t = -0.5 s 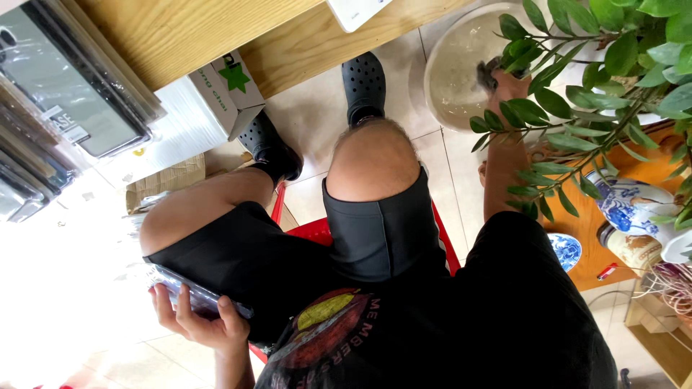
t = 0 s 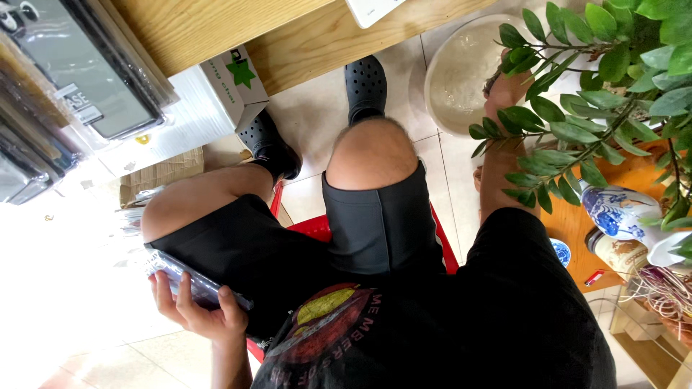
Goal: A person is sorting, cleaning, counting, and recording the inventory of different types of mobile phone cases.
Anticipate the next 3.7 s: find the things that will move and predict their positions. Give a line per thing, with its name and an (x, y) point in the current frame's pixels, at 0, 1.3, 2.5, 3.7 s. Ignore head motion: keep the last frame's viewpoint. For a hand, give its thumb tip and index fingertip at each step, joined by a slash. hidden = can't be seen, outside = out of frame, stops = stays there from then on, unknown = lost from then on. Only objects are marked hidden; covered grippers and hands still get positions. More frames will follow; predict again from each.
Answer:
bundle of plastic-wrapped phone cases: (184, 278) (160, 292) (177, 283) (184, 288)
small dark gray cloth: (494, 81) hidden (506, 78) (512, 73)
left hand: (223, 289)/(185, 274) (238, 296)/(204, 282) (239, 294)/(204, 280) (238, 300)/(208, 286)
right hand: (509, 63)/(513, 58) (510, 68)/(505, 72) (507, 59)/(508, 61) (513, 46)/(507, 69)

